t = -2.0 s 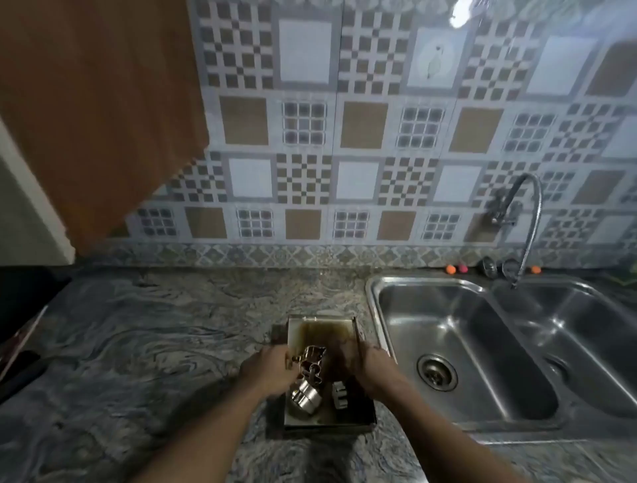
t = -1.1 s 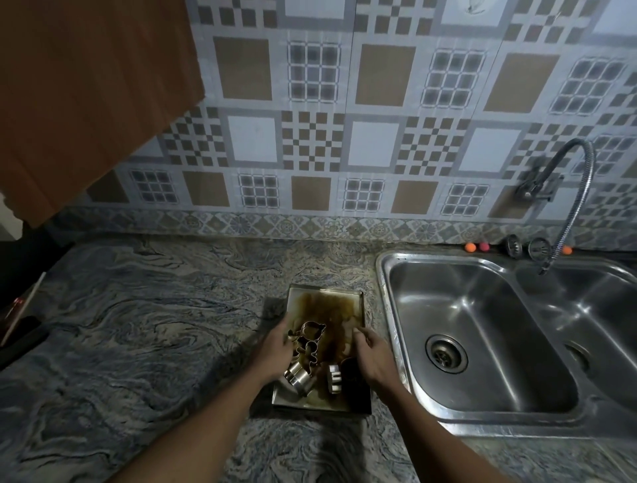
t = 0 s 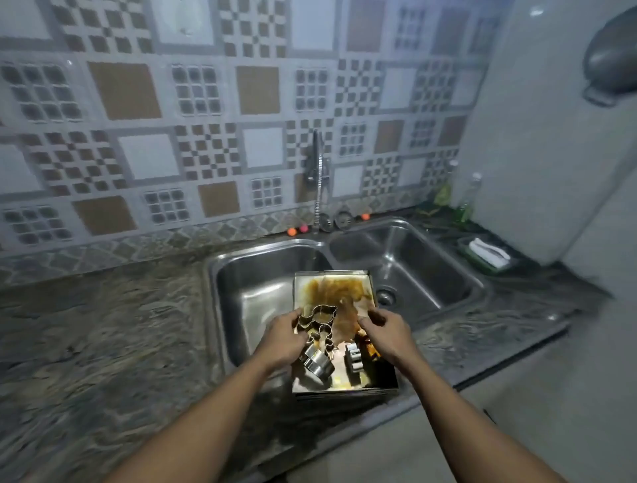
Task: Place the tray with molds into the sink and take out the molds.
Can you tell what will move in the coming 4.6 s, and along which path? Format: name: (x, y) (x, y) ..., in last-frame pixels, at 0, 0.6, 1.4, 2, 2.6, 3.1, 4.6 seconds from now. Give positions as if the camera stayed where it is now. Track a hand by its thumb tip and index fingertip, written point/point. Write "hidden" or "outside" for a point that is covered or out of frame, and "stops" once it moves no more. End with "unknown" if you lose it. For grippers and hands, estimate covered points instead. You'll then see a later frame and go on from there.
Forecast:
stained metal baking tray: (340, 329) (422, 279) (393, 261) (380, 284) stops
bunch of metal cookie molds: (328, 345) (419, 290) (395, 266) (383, 287) (384, 288) (387, 282) (391, 291)
left hand: (305, 332)/(303, 303) (401, 285)/(398, 268) (384, 264)/(373, 254) (372, 287)/(359, 277) (369, 291)/(359, 279) (394, 295)/(368, 269) (392, 296)/(371, 269)
right hand: (357, 314)/(369, 305) (444, 263)/(443, 264) (409, 244)/(404, 244) (395, 269)/(390, 269) (395, 269)/(391, 270) (395, 285)/(395, 268) (399, 292)/(390, 281)

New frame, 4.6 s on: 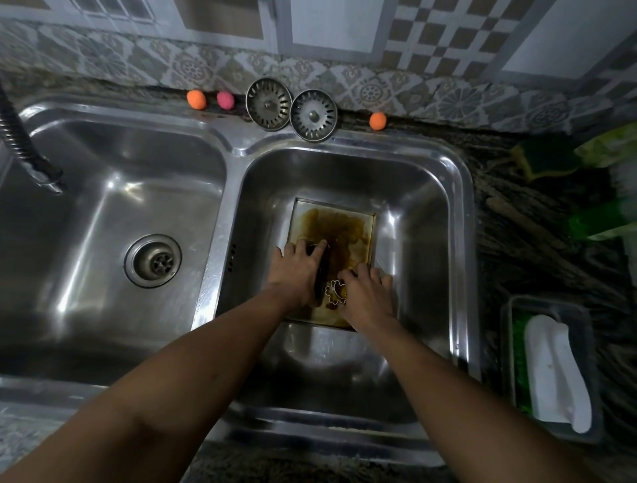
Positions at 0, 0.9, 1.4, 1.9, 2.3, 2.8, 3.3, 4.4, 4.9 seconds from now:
stained metal baking tray: (329, 261) (329, 261) (329, 261) (329, 261) (329, 261) (327, 264) (330, 261) (358, 260) (377, 254)
bunch of metal cookie molds: (330, 289) (329, 318) (325, 355) (323, 353) (313, 351) stops
white scrub brush with green bristles: (553, 371) (553, 371) (553, 371) (553, 371) (553, 371) (553, 371) (553, 371) (553, 371) (540, 363)
left hand: (320, 303)/(322, 237) (312, 357)/(321, 283) (318, 391)/(324, 339) (312, 368)/(317, 331) (308, 315)/(305, 299) (284, 275)/(284, 267) (283, 269)/(283, 262) (306, 306)/(316, 259) (323, 296)/(335, 244)
right hand: (336, 302)/(340, 272) (340, 341)/(340, 304) (329, 374)/(328, 339) (331, 372)/(332, 347) (334, 328)/(339, 309) (362, 282)/(364, 280) (371, 275)/(368, 270) (446, 286)/(455, 268) (554, 373)/(562, 345)

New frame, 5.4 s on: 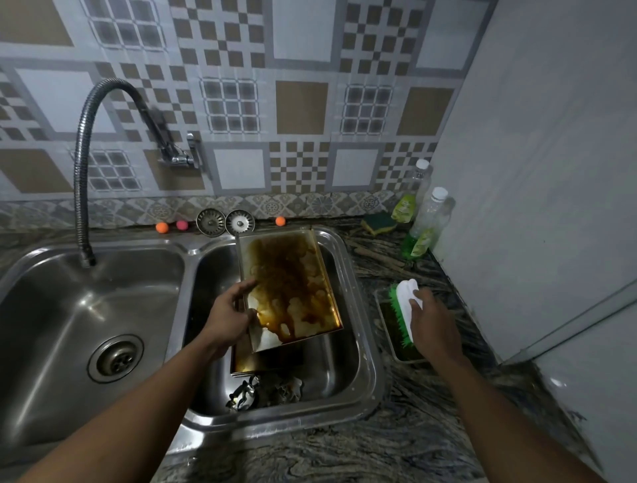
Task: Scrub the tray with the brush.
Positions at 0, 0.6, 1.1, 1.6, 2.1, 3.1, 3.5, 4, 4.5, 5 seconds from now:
stained metal baking tray: (289, 287) (269, 285) (237, 282) (243, 265) (244, 256) (238, 229) (246, 232) stops
white scrub brush with green bristles: (406, 309) (258, 247) (224, 235) (259, 230) (266, 242) (223, 259) (234, 262) (237, 256) (234, 279) (222, 270)
left hand: (253, 311)/(256, 278) (225, 283)/(237, 261) (197, 276)/(197, 250) (202, 269)/(203, 244) (202, 258)/(203, 239) (195, 236)/(196, 215) (199, 240)/(203, 220) (202, 243)/(206, 224) stops
right hand: (414, 300)/(414, 293) (267, 227)/(269, 225) (226, 217)/(230, 212) (264, 211)/(268, 209) (271, 227)/(273, 222) (227, 251)/(228, 247) (238, 254)/(237, 247) (239, 246)/(237, 239) (229, 273)/(230, 268) (217, 265)/(217, 259)

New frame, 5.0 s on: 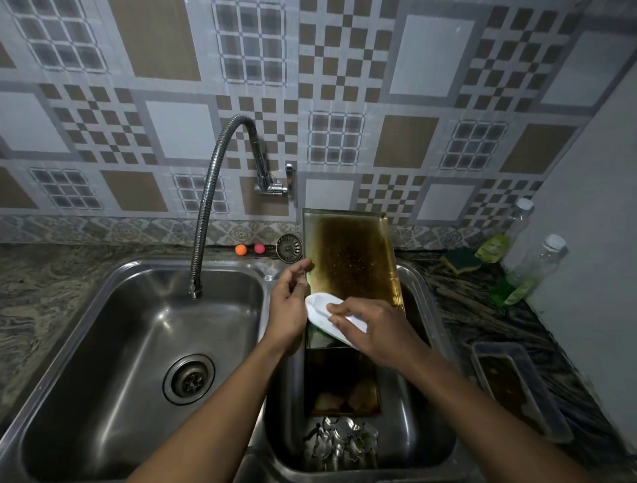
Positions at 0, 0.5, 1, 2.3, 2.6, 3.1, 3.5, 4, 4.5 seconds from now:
stained metal baking tray: (350, 277) (366, 283) (356, 279) (353, 284) (361, 282) (364, 253) (367, 221) (356, 212) (342, 191)
white scrub brush with green bristles: (333, 319) (340, 333) (346, 263) (348, 340) (340, 332) (394, 284) (382, 209) (392, 172) (371, 259)
left hand: (303, 280)/(311, 262) (313, 285)/(321, 268) (304, 275)/(306, 248) (292, 273)/(307, 259) (296, 262)/(323, 255) (316, 270)/(322, 240) (314, 249)/(324, 215) (310, 232)/(313, 206) (300, 210)/(300, 183)
right hand: (333, 316)/(328, 306) (333, 333)/(333, 326) (353, 245)/(351, 247) (346, 339)/(339, 326) (336, 330)/(332, 318) (400, 285)/(396, 272) (394, 213)/(396, 199) (401, 175)/(403, 164) (381, 256)/(377, 249)

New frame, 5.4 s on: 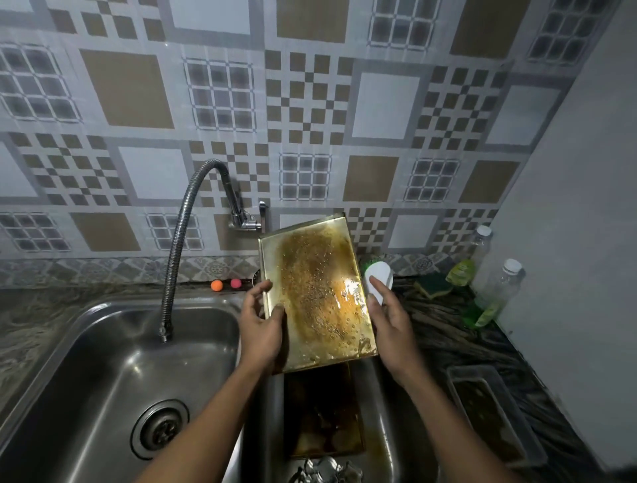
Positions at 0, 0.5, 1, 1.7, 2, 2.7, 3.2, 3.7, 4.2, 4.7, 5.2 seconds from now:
stained metal baking tray: (317, 294) (327, 293) (314, 302) (334, 324) (325, 320) (311, 308) (303, 294) (338, 329) (341, 329) (330, 317) (323, 311)
white scrub brush with green bristles: (379, 285) (375, 288) (338, 294) (358, 275) (333, 289) (358, 317) (360, 341) (318, 282) (325, 278) (320, 301) (354, 331)
left hand: (282, 305)/(275, 281) (335, 272)/(316, 237) (297, 276)/(293, 244) (300, 284)/(296, 251) (290, 281)/(287, 249) (275, 277)/(268, 248) (267, 267)/(253, 238) (307, 282)/(297, 257) (308, 281)/(303, 252) (290, 276)/(288, 251) (282, 275)/(278, 251)
right hand: (368, 297)/(366, 276) (359, 305)/(361, 284) (329, 311)/(337, 293) (365, 262)/(370, 246) (345, 278)/(347, 259) (366, 311)/(368, 288) (371, 337)/(370, 312) (330, 269)/(328, 246) (339, 264)/(341, 246) (332, 288)/(333, 268) (363, 324)/(364, 300)

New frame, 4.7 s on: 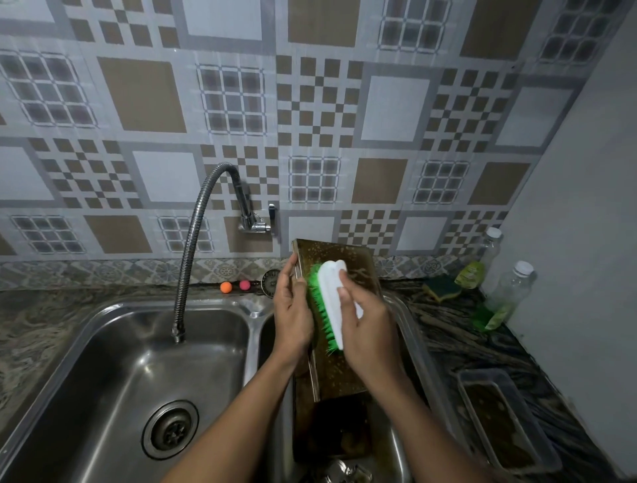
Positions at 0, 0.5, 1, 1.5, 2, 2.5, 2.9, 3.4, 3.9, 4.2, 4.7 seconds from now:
stained metal baking tray: (340, 319) (334, 314) (320, 308) (326, 323) (342, 348) (286, 372) (149, 395) (134, 418) (146, 415) (138, 420) (119, 431)
white scrub brush with green bristles: (331, 303) (365, 333) (399, 349) (359, 306) (400, 322) (346, 353) (220, 368) (198, 405) (200, 401) (198, 400) (217, 368)
left hand: (300, 278)/(298, 253) (293, 277)/(289, 253) (274, 272)/(280, 249) (313, 279)/(326, 265) (323, 318)/(318, 287) (254, 406)/(249, 365) (117, 436)/(126, 392) (99, 447)/(113, 405) (119, 447)/(120, 417) (113, 452)/(116, 420) (171, 406)/(174, 383)
right hand: (343, 290)/(344, 270) (374, 326)/(375, 302) (403, 342)/(404, 319) (309, 364)/(338, 302) (382, 348)/(381, 324) (336, 373)/(334, 344) (208, 391)/(207, 366) (183, 430)/(186, 411) (183, 422)/(183, 409) (184, 425)/(182, 409) (211, 384)/(220, 365)

